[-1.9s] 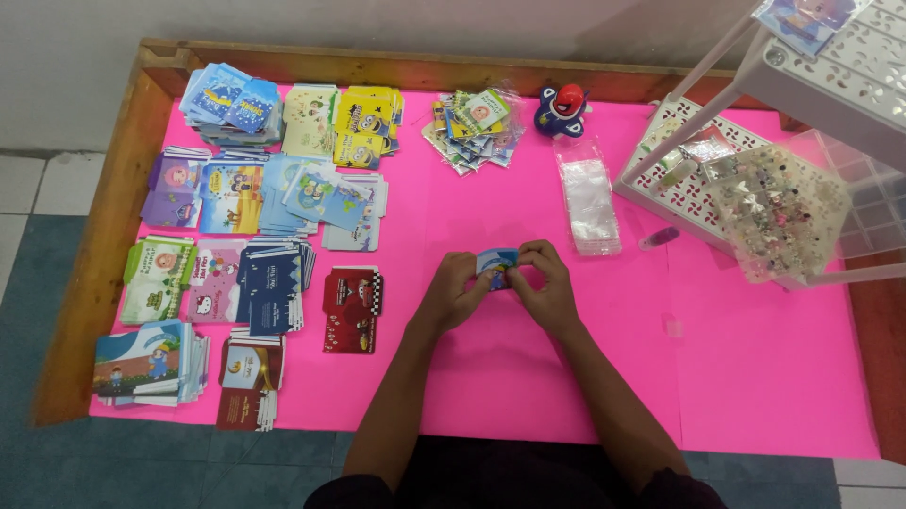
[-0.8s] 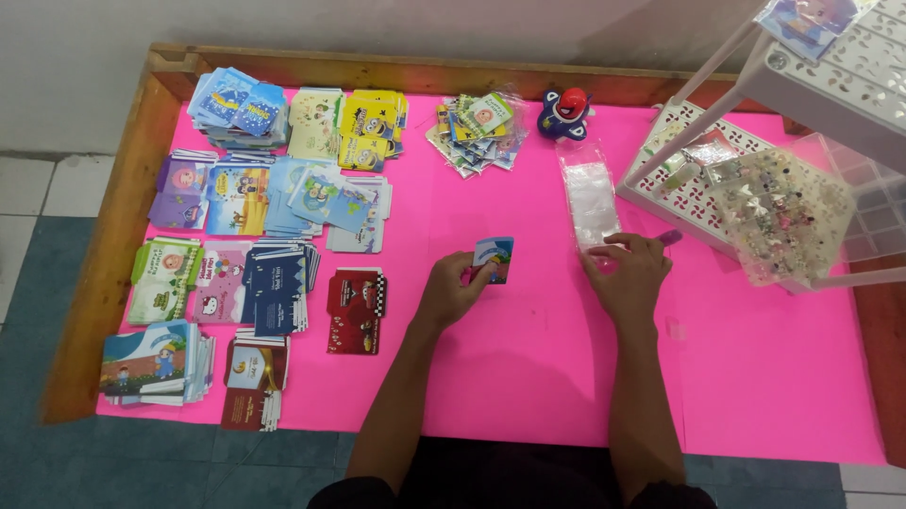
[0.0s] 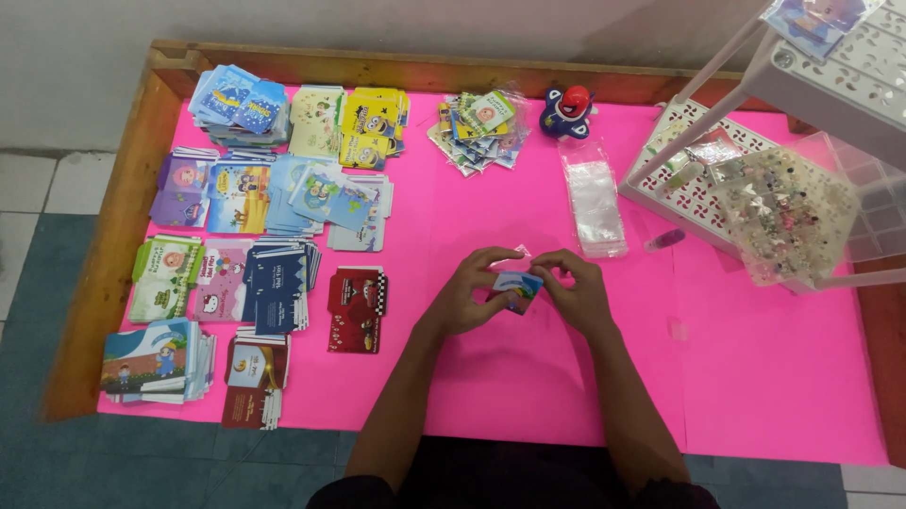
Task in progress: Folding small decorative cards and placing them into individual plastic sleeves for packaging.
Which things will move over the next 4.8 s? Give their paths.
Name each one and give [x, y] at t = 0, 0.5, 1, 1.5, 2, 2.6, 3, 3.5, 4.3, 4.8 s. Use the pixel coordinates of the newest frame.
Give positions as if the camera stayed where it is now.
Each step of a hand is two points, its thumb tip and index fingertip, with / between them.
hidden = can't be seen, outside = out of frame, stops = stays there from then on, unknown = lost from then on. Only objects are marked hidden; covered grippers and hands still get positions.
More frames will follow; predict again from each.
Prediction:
blue and brown cartoon envelope card: [515, 291] [503, 268] [526, 261] [500, 303] [496, 285] [505, 278] [500, 282] [548, 249] [531, 250] [527, 253]
clear plastic sleeve: [518, 264] [507, 255] [509, 244] [496, 269] [496, 250] [492, 254] [492, 254] [505, 285] stops
left hand: [517, 298]/[523, 285] [504, 277]/[508, 272] [493, 262]/[500, 256] [504, 269]/[506, 259] [485, 254]/[494, 249] [487, 256]/[488, 247] [494, 261]/[499, 254] [507, 274]/[512, 274] stops
right hand: [532, 270]/[534, 264] [532, 267]/[532, 257] [541, 270]/[541, 273] [510, 302]/[514, 299] [509, 287]/[511, 282] [518, 281]/[517, 279] [516, 283]/[513, 282] [563, 251]/[560, 256] [543, 258]/[542, 259] [540, 262]/[540, 264]

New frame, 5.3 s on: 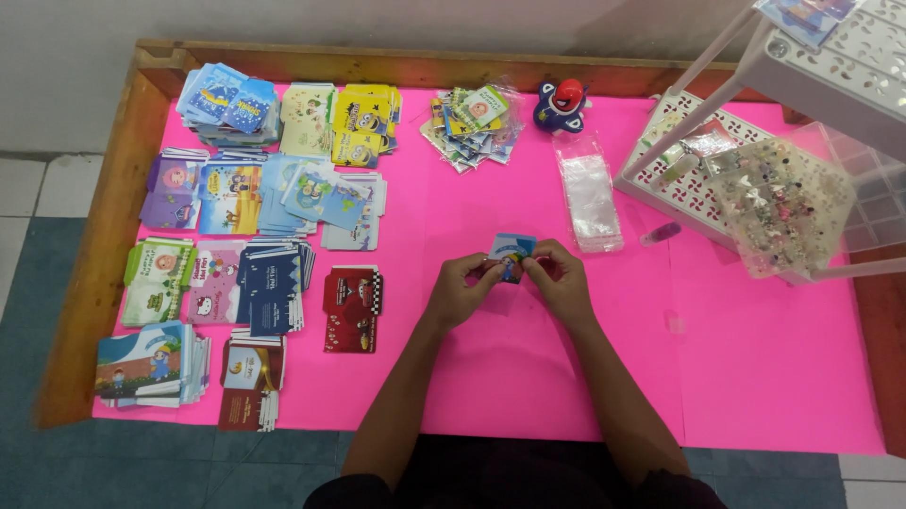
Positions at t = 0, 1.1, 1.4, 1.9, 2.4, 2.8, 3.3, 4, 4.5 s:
blue and brown cartoon envelope card: [511, 257] [503, 287] [500, 289] [495, 272] [504, 245] [502, 139] [471, 107] stops
clear plastic sleeve: [505, 281] [503, 280] [501, 281] [496, 263] [507, 236] [509, 131] [477, 102] [482, 108] [482, 108]
left hand: [504, 270]/[501, 280] [503, 269]/[509, 259] [503, 266]/[509, 254] [489, 254]/[488, 232] [470, 242]/[482, 234] [488, 255]/[493, 256] [488, 255]/[491, 257] [501, 273]/[499, 268] [486, 256]/[492, 260]
right hand: [519, 264]/[518, 260] [508, 277]/[513, 263] [514, 270]/[510, 261] [512, 279]/[513, 278] [524, 257]/[525, 256] [522, 154]/[521, 155] [494, 120]/[494, 118] [508, 245]/[495, 241] [510, 248]/[498, 246]

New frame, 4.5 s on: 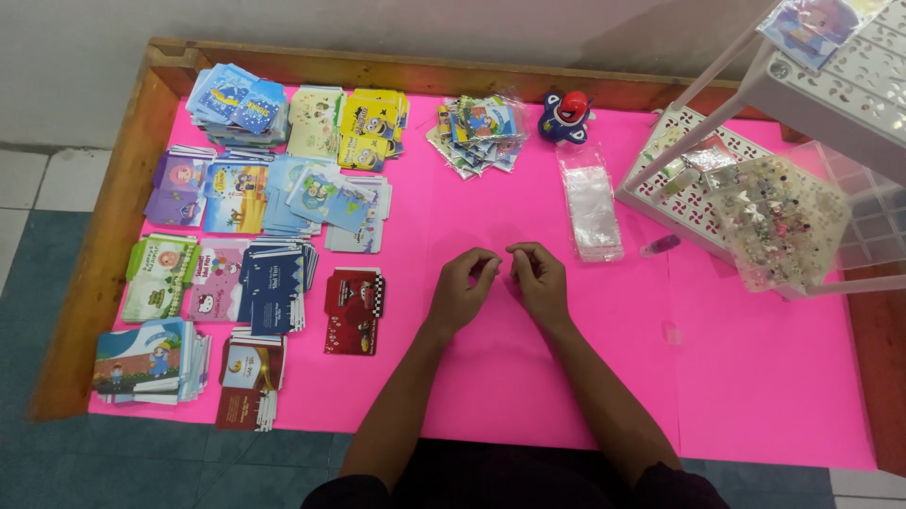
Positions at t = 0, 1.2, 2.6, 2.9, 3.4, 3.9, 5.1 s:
light blue envelope card with white back: [328, 195] [329, 198] [489, 257] stops
left hand: [494, 262]/[500, 266] [343, 202]/[323, 191] [475, 247]/[462, 219] [499, 280]/[495, 271] [490, 276]/[492, 266] [497, 290]/[494, 285] [473, 290]/[485, 278]
right hand: [517, 254]/[505, 253] [515, 256]/[502, 254] [519, 259]/[520, 253] [510, 278]/[514, 273] [505, 300]/[508, 288] [505, 285]/[507, 281] [519, 284]/[512, 276]

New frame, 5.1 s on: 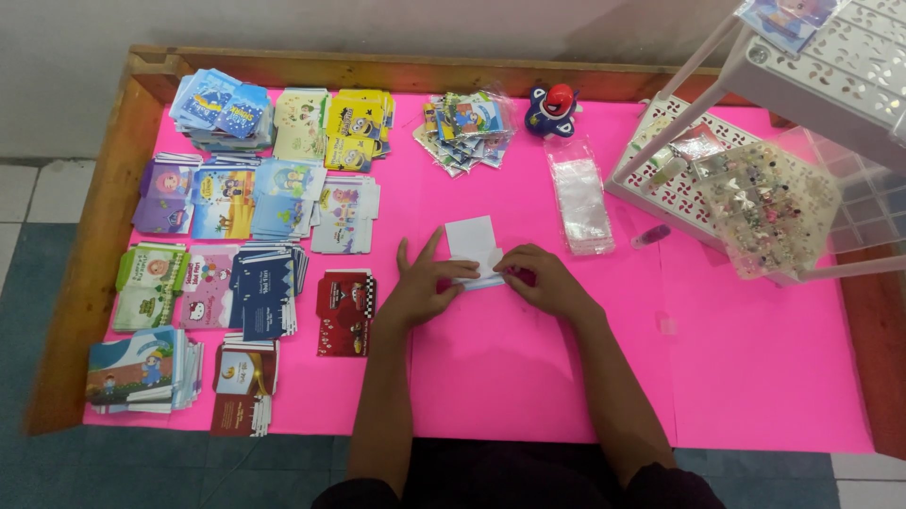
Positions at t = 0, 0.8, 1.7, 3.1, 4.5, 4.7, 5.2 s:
light blue envelope card with white back: [474, 252] [490, 249] [498, 257] [497, 256] [493, 252] stops
left hand: [462, 289]/[474, 276] [466, 282]/[474, 283] [485, 288]/[473, 286] [478, 283]/[463, 230] [470, 274]/[463, 256] [472, 272]/[469, 247] [468, 273]/[466, 244]
right hand: [508, 281]/[501, 273] [507, 283]/[499, 270] [495, 286]/[496, 283] [492, 279]/[493, 261] [493, 273]/[490, 262] [488, 277]/[489, 260] [478, 274]/[487, 257]

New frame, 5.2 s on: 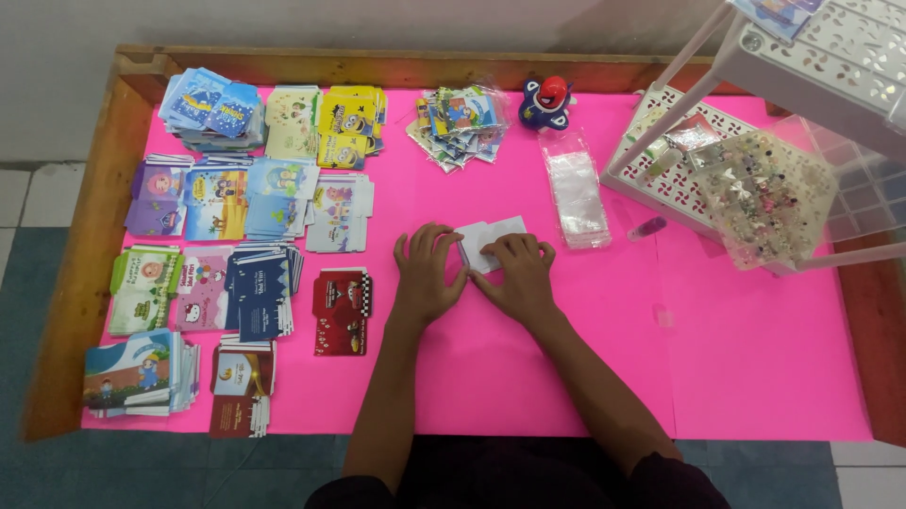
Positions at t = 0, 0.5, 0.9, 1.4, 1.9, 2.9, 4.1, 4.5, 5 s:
left hand: [464, 269]/[461, 240] [471, 273]/[464, 251] [471, 274]/[464, 252] [470, 273]/[462, 256] [472, 270]/[467, 261] [467, 269]/[467, 267] [478, 269]/[464, 259] stops
right hand: [474, 270]/[482, 253] [507, 247]/[515, 227] [493, 253]/[494, 232] [498, 255]/[512, 224] [475, 280]/[475, 249] [479, 270]/[473, 249] [499, 263]/[495, 246] [503, 263]/[504, 259] [504, 264]/[496, 237]

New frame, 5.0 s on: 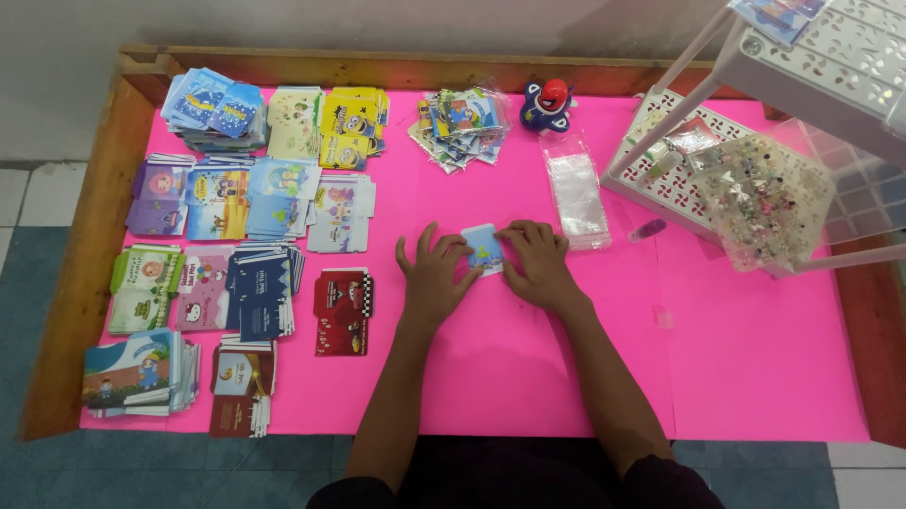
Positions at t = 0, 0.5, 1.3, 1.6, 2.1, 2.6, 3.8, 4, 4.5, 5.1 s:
light blue envelope card with white back: [481, 249] [485, 250] [477, 249] [478, 277] [477, 268] stops
purple glue stick: [647, 229] [647, 229] [647, 229] [647, 229] [647, 229] [626, 222] [494, 287] [511, 270] [495, 293] [514, 270]
left hand: [482, 269]/[470, 254] [481, 274]/[472, 254] [471, 256]/[464, 242] [475, 269]/[473, 246] [465, 257]/[463, 252] stops
right hand: [506, 266]/[498, 238] [508, 271]/[494, 232] [488, 268]/[486, 258] [489, 260]/[483, 258] [642, 224]/[709, 209] [608, 227]/[622, 216] [485, 296]/[486, 277] [499, 276]/[505, 260] [484, 301]/[482, 286] [499, 275]/[502, 259]

